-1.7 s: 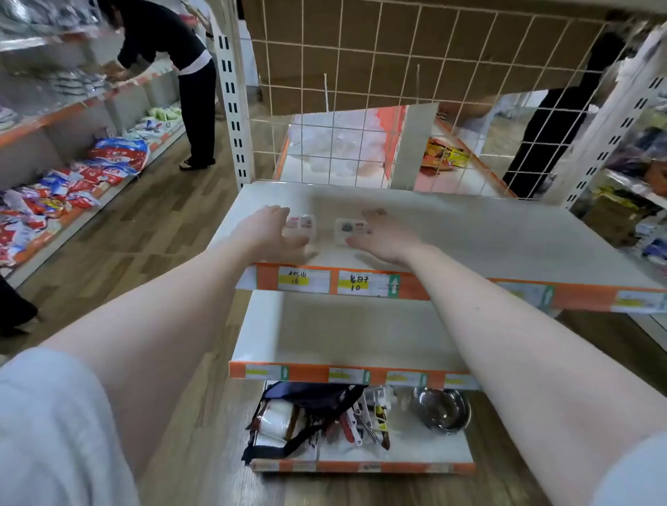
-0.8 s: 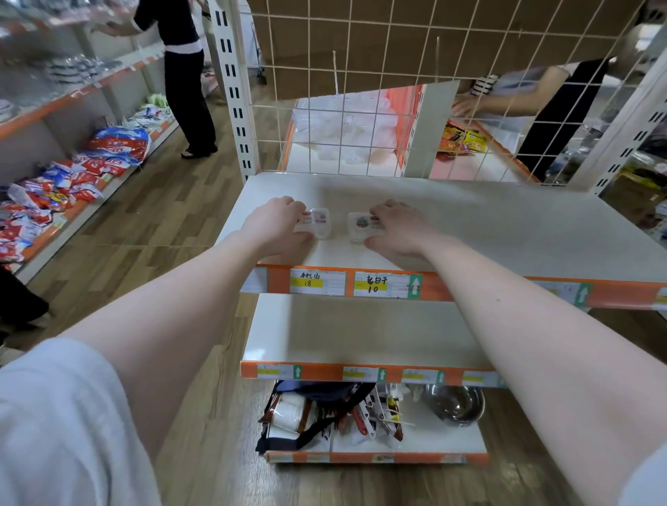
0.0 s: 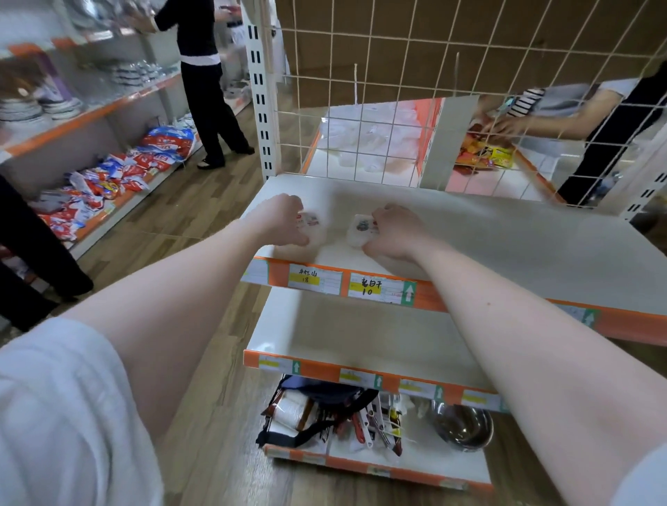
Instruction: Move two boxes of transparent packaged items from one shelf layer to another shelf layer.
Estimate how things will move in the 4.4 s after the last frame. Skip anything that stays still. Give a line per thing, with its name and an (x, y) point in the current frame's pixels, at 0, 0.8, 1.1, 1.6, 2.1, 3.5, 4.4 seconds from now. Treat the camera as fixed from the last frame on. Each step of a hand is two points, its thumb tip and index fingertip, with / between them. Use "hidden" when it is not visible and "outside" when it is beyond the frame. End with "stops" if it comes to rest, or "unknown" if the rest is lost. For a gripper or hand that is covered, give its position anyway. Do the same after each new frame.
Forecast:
small clear plastic box with label: (305, 224) (184, 237) (125, 225) (88, 217) (124, 192) (222, 102) (288, 81)
small clear plastic box with label: (366, 230) (257, 220) (183, 206) (149, 213) (177, 190) (247, 110) (307, 83)
left hand: (304, 240)/(296, 212) (196, 252)/(182, 230) (134, 239)/(126, 215) (86, 229)/(88, 212) (119, 200)/(124, 185) (219, 107)/(220, 99) (285, 83)/(287, 77)
right hand: (366, 244)/(374, 223) (261, 235)/(275, 220) (185, 219)/(198, 203) (150, 225)/(160, 211) (174, 200)/(187, 190) (245, 112)/(253, 110) (306, 86)/(311, 83)

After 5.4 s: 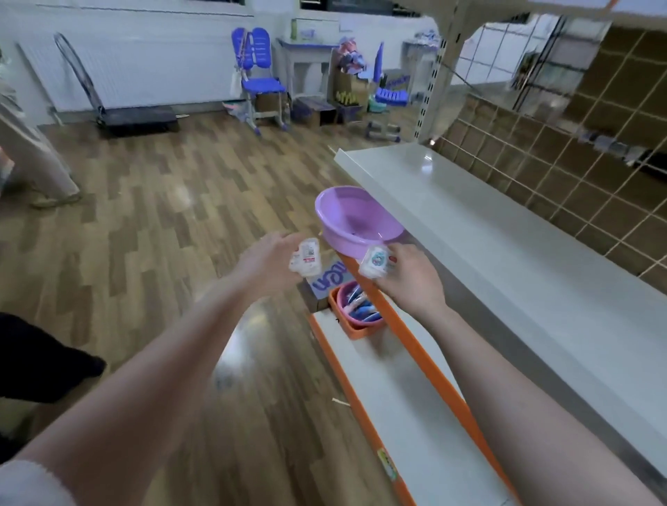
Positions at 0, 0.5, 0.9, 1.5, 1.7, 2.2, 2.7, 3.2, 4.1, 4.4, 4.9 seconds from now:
small clear plastic box with label: (304, 257) (343, 176) (376, 145) (397, 139) (405, 143) (429, 155) (433, 157) (432, 154) (426, 149) stops
small clear plastic box with label: (376, 262) (404, 188) (430, 166) (440, 166) (444, 171) (455, 183) (460, 182) (466, 183) (457, 168) (453, 167) (449, 167)
left hand: (302, 274)/(305, 243) (339, 187)/(346, 160) (372, 155)/(384, 129) (390, 144)/(408, 128) (398, 147)/(417, 133) (421, 161)/(442, 149) (426, 161)/(447, 150) (424, 161)/(445, 147) (394, 158)/(398, 147) stops
right hand: (373, 272)/(385, 265) (402, 203)/(413, 181) (426, 176)/(437, 162) (432, 167)/(451, 161) (433, 170)/(456, 165) (443, 181)/(469, 175) (448, 180)/(471, 177) (455, 181)/(478, 177) (447, 171)/(460, 168) (445, 170)/(458, 166) (440, 169)/(454, 164)

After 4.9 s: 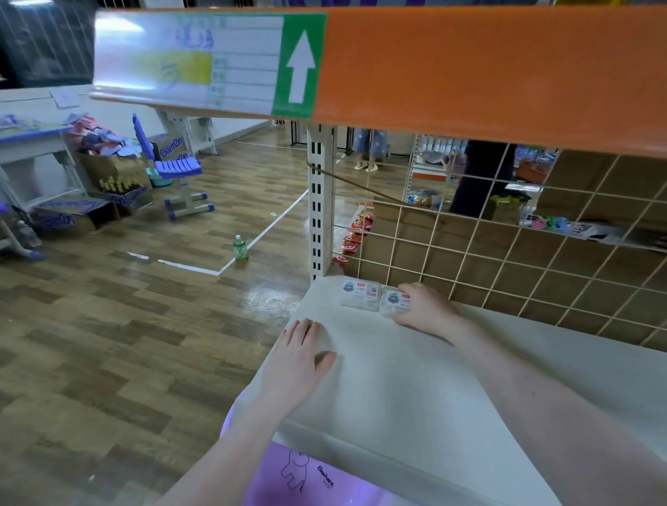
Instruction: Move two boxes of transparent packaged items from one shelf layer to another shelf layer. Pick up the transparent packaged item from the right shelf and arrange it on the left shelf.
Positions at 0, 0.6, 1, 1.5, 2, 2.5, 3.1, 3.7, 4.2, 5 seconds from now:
left hand: (331, 343)/(316, 309) (334, 344)/(316, 309) (333, 343)/(316, 309) (333, 344)/(315, 310) (333, 344)/(315, 310) (333, 344)/(316, 313) (466, 417)/(450, 368) outside outside outside
right hand: (394, 314)/(397, 291) (378, 313)/(379, 277) (373, 314)/(373, 277) (373, 315)/(381, 274) (388, 316)/(389, 293) (442, 345)/(457, 326) outside unknown

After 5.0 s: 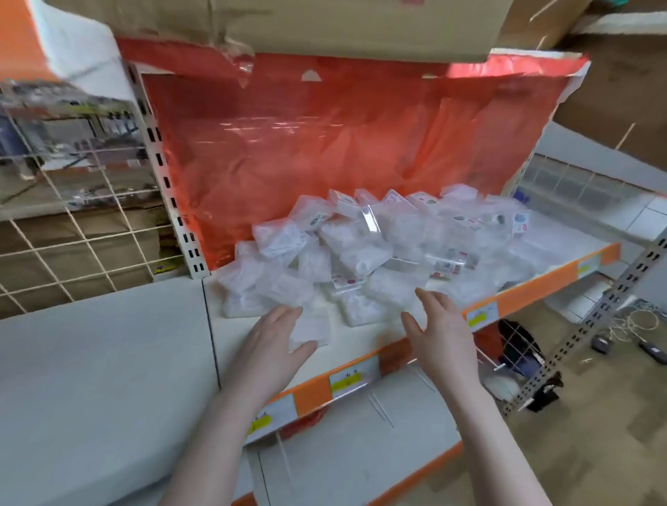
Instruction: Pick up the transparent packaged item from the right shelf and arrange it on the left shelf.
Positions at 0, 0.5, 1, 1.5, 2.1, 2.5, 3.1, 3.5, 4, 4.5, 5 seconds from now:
small clear plastic box with label: (307, 329) (307, 329) (305, 326) (300, 336) (265, 356) (198, 405) outside hidden outside outside outside
small clear plastic box with label: (395, 288) (395, 288) (383, 288) (382, 298) (349, 321) (306, 346) outside outside outside outside outside
left hand: (315, 331)/(301, 295) (325, 342)/(308, 303) (320, 331)/(297, 305) (314, 344)/(286, 320) (284, 364)/(243, 328) (220, 416)/(170, 374) outside unknown
right hand: (408, 313)/(419, 287) (397, 303)/(399, 283) (392, 295)/(401, 272) (396, 308)/(403, 291) (363, 336)/(372, 298) (327, 369)/(324, 332) outside outside outside outside outside

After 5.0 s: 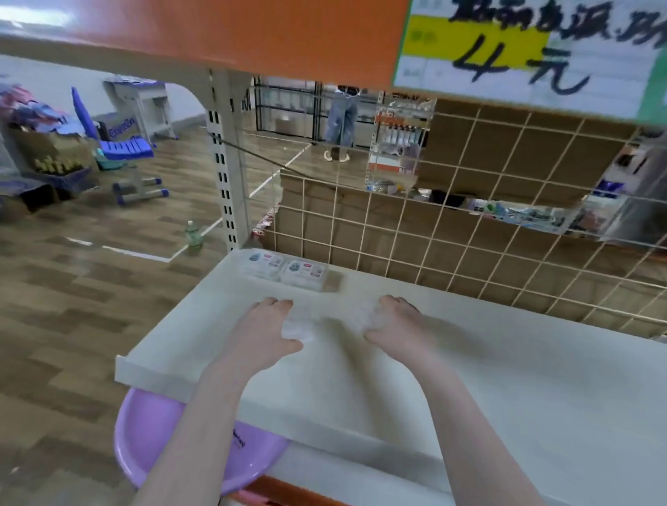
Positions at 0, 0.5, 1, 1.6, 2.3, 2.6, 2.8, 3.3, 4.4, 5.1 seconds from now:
small clear plastic box with label: (296, 324) (292, 327) (291, 330) (290, 331) (289, 336) (286, 337) (285, 338) (285, 336) (286, 337) (296, 341)
small clear plastic box with label: (367, 316) (356, 306) (358, 298) (373, 295) (368, 310) (364, 313) (363, 313) (363, 296) (344, 281) (348, 279)
left hand: (302, 339)/(290, 298) (296, 335)/(290, 301) (297, 338)/(290, 300) (296, 339)/(289, 298) (293, 345)/(285, 303) (292, 347)/(284, 305) (292, 349)/(284, 305) (292, 348)/(284, 305) (293, 348)/(285, 304) (304, 349)/(297, 305)
right hand: (373, 329)/(381, 318) (362, 320)/(370, 296) (344, 308)/(351, 280) (371, 301)/(385, 268) (365, 333)/(380, 297) (376, 342)/(359, 284) (377, 332)/(349, 285) (342, 307)/(365, 290) (339, 289)/(354, 275) (376, 302)/(387, 291)

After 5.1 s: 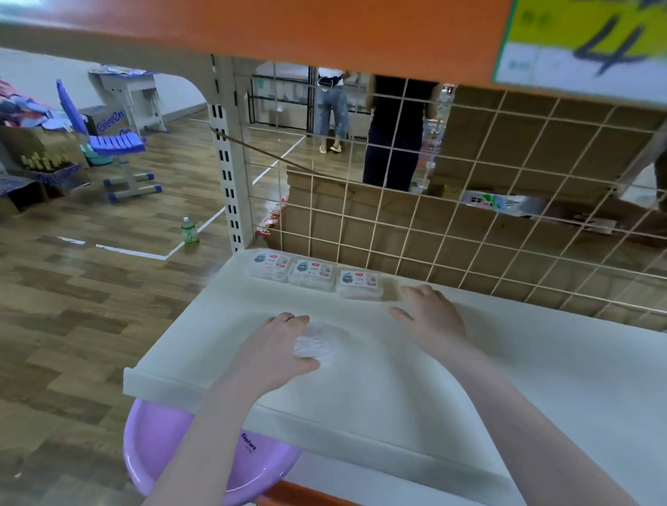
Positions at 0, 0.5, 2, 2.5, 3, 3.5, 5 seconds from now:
small clear plastic box with label: (312, 345) (389, 348) (423, 348) (441, 301) (427, 290) (421, 294) (482, 321)
left hand: (321, 354)/(311, 307) (387, 359)/(376, 312) (416, 362)/(406, 318) (433, 319)/(428, 276) (421, 304)/(419, 273) (415, 309)/(412, 285) (655, 443)/(629, 388)
right hand: (391, 303)/(401, 291) (473, 341)/(476, 331) (482, 349)/(482, 338) (480, 348)/(479, 335) (479, 346)/(478, 331) (483, 348)/(481, 338) outside

